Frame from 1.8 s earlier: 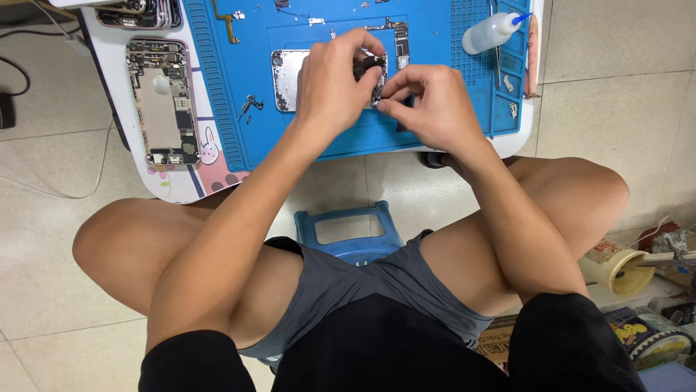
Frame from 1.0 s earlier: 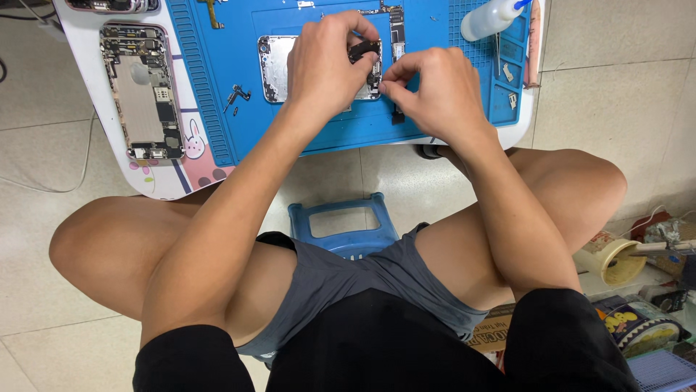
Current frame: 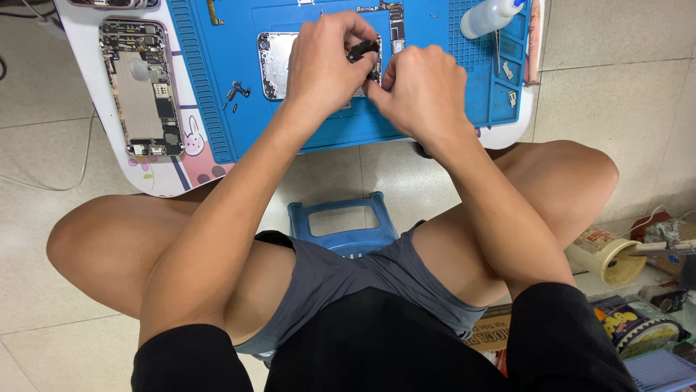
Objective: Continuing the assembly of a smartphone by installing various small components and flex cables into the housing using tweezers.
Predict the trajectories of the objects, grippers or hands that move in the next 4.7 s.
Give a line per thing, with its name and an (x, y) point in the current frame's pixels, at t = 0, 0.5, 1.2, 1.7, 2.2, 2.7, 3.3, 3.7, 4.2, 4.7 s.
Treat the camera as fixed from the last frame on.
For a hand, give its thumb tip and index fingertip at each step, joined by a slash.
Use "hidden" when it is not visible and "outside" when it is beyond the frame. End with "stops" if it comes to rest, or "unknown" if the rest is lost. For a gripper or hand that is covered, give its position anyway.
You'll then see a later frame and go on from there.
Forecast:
left hand: (371, 55)/(373, 44) (355, 88)/(384, 34) (359, 87)/(378, 34) (360, 86)/(379, 34) (363, 85)/(378, 34) (364, 84)/(377, 36) (361, 81)/(376, 36) (363, 82)/(375, 36) (364, 83)/(374, 35) (365, 84)/(382, 35)
right hand: (372, 82)/(391, 95) (366, 89)/(389, 94) (390, 84)/(394, 99) (397, 86)/(393, 97) (394, 81)/(393, 90) (393, 81)/(404, 97) (391, 87)/(389, 93) (388, 85)/(393, 92) (389, 80)/(407, 99) (377, 82)/(394, 95)

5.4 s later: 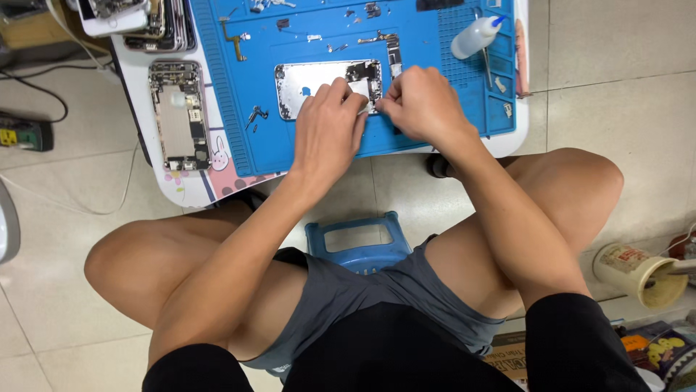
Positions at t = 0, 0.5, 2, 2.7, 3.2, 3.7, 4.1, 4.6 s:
left hand: (363, 112)/(359, 106) (363, 118)/(365, 102) (366, 123)/(362, 103) (367, 124)/(366, 111) (367, 115)/(363, 113) (331, 92)/(332, 91) (296, 93)/(297, 89) (255, 83)/(271, 82)
right hand: (379, 103)/(396, 116) (383, 101)/(398, 117) (379, 101)/(374, 96) (375, 101)/(378, 97) (377, 110)/(375, 69) (375, 113)/(357, 61) (374, 115)/(366, 61) (373, 116)/(370, 56)

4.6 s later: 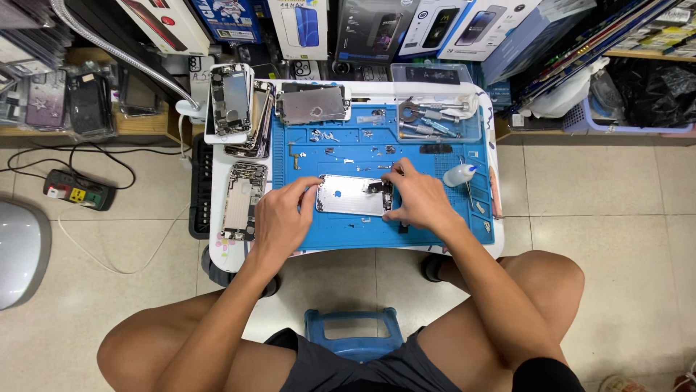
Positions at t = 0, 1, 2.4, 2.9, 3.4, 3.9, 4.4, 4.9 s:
silver phone back housing: (355, 195) (370, 190) (372, 209) (365, 202) (363, 210) (358, 208) (359, 208) (365, 205)
black charging port flex cable: (382, 188) (392, 183) (357, 179) (350, 169) (351, 172) (348, 170) (348, 172) (357, 176)
left hand: (311, 186)/(320, 186) (364, 187)/(366, 166) (382, 180)/(377, 179) (364, 172)/(362, 176) (364, 186)/(361, 181) (362, 181)/(359, 178) (359, 176)/(359, 180) (368, 192)/(361, 162)
right hand: (386, 217)/(387, 177) (387, 216)/(398, 176) (389, 175)/(382, 182) (372, 170)/(374, 164) (375, 169)/(374, 167) (372, 167)/(374, 165) (376, 170)/(374, 170) (381, 169)/(381, 163)

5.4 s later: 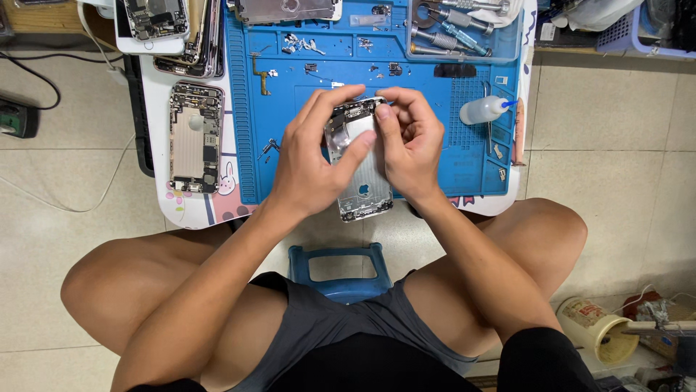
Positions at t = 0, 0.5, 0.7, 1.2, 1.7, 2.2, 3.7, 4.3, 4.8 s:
silver phone back housing: (359, 160) (351, 168) (350, 170) (353, 175) stops
black charging port flex cable: (347, 114) (326, 127) (324, 128) (324, 132) (324, 136) (323, 140) (331, 134) (333, 143) (326, 136)
left hand: (371, 135)/(365, 87) (350, 116)/(356, 109) (349, 116)/(355, 111) (345, 115)/(354, 108) (347, 124)/(350, 111) (343, 126)/(345, 115) (352, 130)/(352, 119) (347, 126)/(352, 129) (341, 125)/(345, 111)
right hand: (385, 107)/(382, 95) (372, 117)/(363, 102) (367, 124)/(360, 100) (368, 124)/(356, 101) (364, 129)/(350, 108) (360, 133)/(344, 113) (371, 127)/(357, 106) (366, 133)/(352, 110) (362, 130)/(349, 114)

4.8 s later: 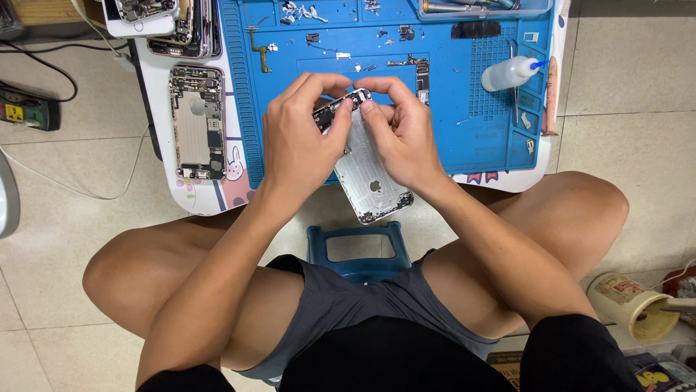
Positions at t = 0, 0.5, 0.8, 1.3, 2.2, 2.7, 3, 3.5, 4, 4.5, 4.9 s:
silver phone back housing: (362, 159) (362, 158) (361, 144) (365, 148) (370, 153) (368, 151) (369, 151) (367, 150) (371, 143) stops
black charging port flex cable: (329, 113) (325, 113) (333, 121) (337, 131) (343, 119) (344, 115) (342, 117) (341, 117) (345, 106) (346, 104) (351, 110)
left hand: (345, 100)/(348, 85) (350, 98)/(355, 88) (369, 106)/(371, 92) (370, 113)/(378, 100) (371, 110)/(373, 95) (369, 105)/(376, 85) (363, 103)/(375, 83) (366, 99)/(377, 86) (361, 99)/(371, 78) (358, 97)/(372, 77) (356, 87)/(373, 68)
right hand: (370, 105)/(355, 87) (367, 99)/(357, 90) (385, 111)/(377, 99) (387, 118)/(381, 107) (384, 97)/(378, 112) (390, 96)/(373, 110) (391, 97)/(377, 111) (391, 102)/(380, 107) (395, 92)/(385, 99) (398, 91)/(386, 97) (400, 88)/(386, 95)

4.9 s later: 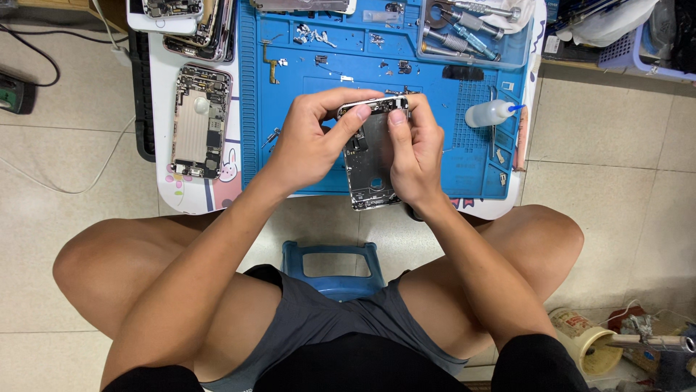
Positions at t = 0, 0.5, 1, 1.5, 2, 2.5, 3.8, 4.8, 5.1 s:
silver phone back housing: (374, 155) (370, 157) (370, 161) (373, 165) stops
black charging port flex cable: (357, 125) (352, 135) (355, 141) (357, 129) (357, 129) (357, 140) (359, 137) (361, 142) (365, 139)
left hand: (366, 105)/(382, 91) (362, 111)/(376, 95) (363, 116)/(377, 104) (370, 129)/(383, 102) (369, 123)/(381, 106) (363, 118)/(379, 103) (373, 127)/(384, 120) (367, 126)/(384, 113) (367, 123)/(383, 112)
right hand: (402, 112)/(389, 117) (397, 114)/(380, 117) (391, 115)/(378, 119) (391, 115)/(385, 126) (386, 118)/(384, 126) (385, 119)/(382, 118) (386, 131)/(392, 131) (384, 127)/(391, 127) (390, 125)/(398, 125)

